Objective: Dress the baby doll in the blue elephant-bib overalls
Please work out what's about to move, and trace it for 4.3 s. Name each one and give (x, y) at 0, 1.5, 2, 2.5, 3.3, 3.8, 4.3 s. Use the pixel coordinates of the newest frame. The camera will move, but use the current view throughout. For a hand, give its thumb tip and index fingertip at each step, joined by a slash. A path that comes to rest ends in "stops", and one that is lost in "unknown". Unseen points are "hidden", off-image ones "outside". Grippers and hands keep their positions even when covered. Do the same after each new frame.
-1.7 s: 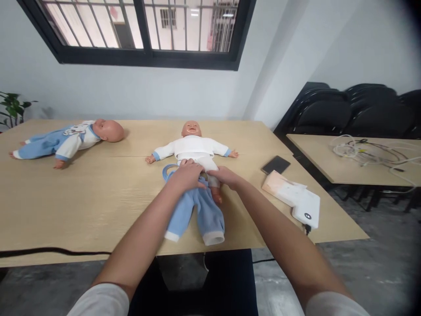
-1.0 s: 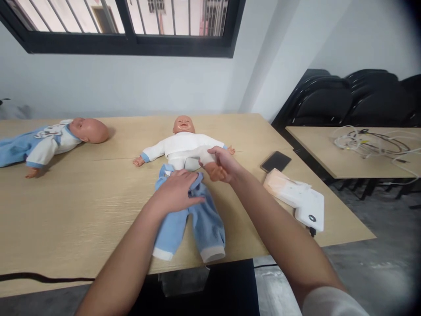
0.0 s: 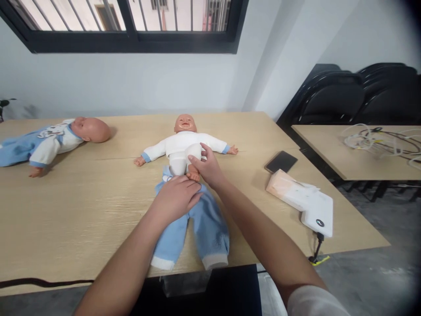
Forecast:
baby doll in white top: (185, 148) (193, 152) hidden hidden (192, 155) stops
blue elephant-bib overalls: (191, 212) (200, 211) (199, 211) (196, 205) (194, 203) (193, 201) (188, 190)
left hand: (201, 193)/(196, 195) (218, 178)/(221, 174) (208, 174)/(207, 169) (208, 184)/(205, 181) (198, 177)/(197, 176) (165, 189)/(166, 180) (167, 167)/(169, 167)
right hand: (190, 155)/(200, 143) (200, 179)/(196, 154) unknown

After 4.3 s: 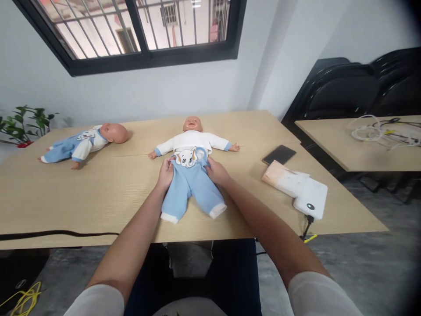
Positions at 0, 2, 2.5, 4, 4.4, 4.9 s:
baby doll in white top: (192, 147) (192, 161) (189, 163) (188, 166) stops
blue elephant-bib overalls: (191, 180) (191, 197) (192, 202) (193, 198) stops
left hand: (173, 160)/(175, 161) (174, 169)/(177, 167) (175, 195)/(171, 187) (174, 190)/(183, 191) (174, 190)/(183, 192) (171, 191)/(178, 190)
right hand: (206, 167)/(204, 164) (209, 175)/(208, 173) (185, 263)/(179, 253) (190, 233)/(190, 242) (188, 232)/(190, 238) (184, 229)/(184, 233)

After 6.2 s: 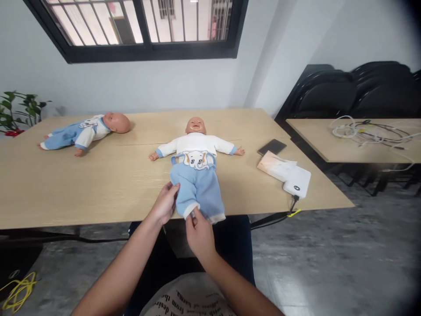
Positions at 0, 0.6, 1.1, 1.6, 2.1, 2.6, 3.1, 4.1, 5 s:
blue elephant-bib overalls: (196, 181) (196, 179) (198, 180) (198, 180) (199, 180) (198, 179) (198, 177) (199, 175) (199, 171)
left hand: (180, 181)/(180, 181) (184, 184)/(187, 184) (177, 177)/(180, 176) unknown
right hand: (189, 216)/(186, 209) (194, 205)/(195, 206) (189, 208)/(194, 209) (194, 228)/(189, 220) (218, 218)/(214, 215) (211, 213)/(215, 217) (213, 208)/(214, 205) (220, 195)/(216, 200) (214, 206)/(216, 200)

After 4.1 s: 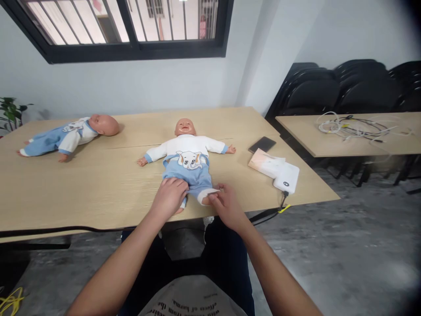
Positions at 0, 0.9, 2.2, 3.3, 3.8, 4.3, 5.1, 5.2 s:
left hand: (186, 192)/(186, 193) (195, 189)/(201, 185) (183, 192)/(190, 193) (173, 185)/(172, 180) (184, 182)/(180, 180) (161, 166)/(157, 160) (175, 146)/(171, 139) (176, 144)/(174, 143)
right hand: (211, 195)/(207, 200) (206, 206)/(208, 200) (201, 214)/(197, 209) (184, 212)/(177, 210) (180, 217)/(174, 215) (206, 177)/(201, 173) (203, 144)/(202, 139) (202, 143)/(202, 139)

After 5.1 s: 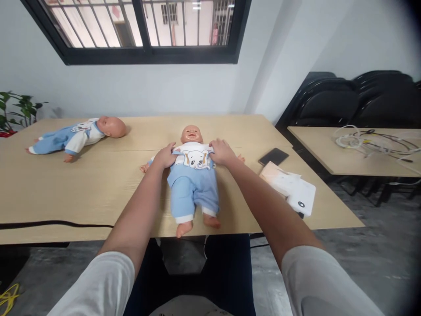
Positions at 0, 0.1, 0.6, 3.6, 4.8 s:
right hand: (210, 153)/(209, 147) (209, 151)/(209, 147) (209, 156)/(210, 158) (215, 164)/(213, 169) (216, 160)/(215, 165)

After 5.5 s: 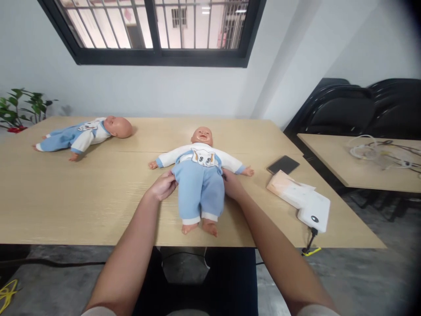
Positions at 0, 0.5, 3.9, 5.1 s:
left hand: (182, 176)/(184, 170) (183, 178)/(184, 172) (182, 165)/(180, 165) (178, 161)/(179, 165)
right hand: (217, 176)/(214, 176) (224, 167)/(218, 165) (220, 173)/(218, 170) (217, 169)/(216, 169)

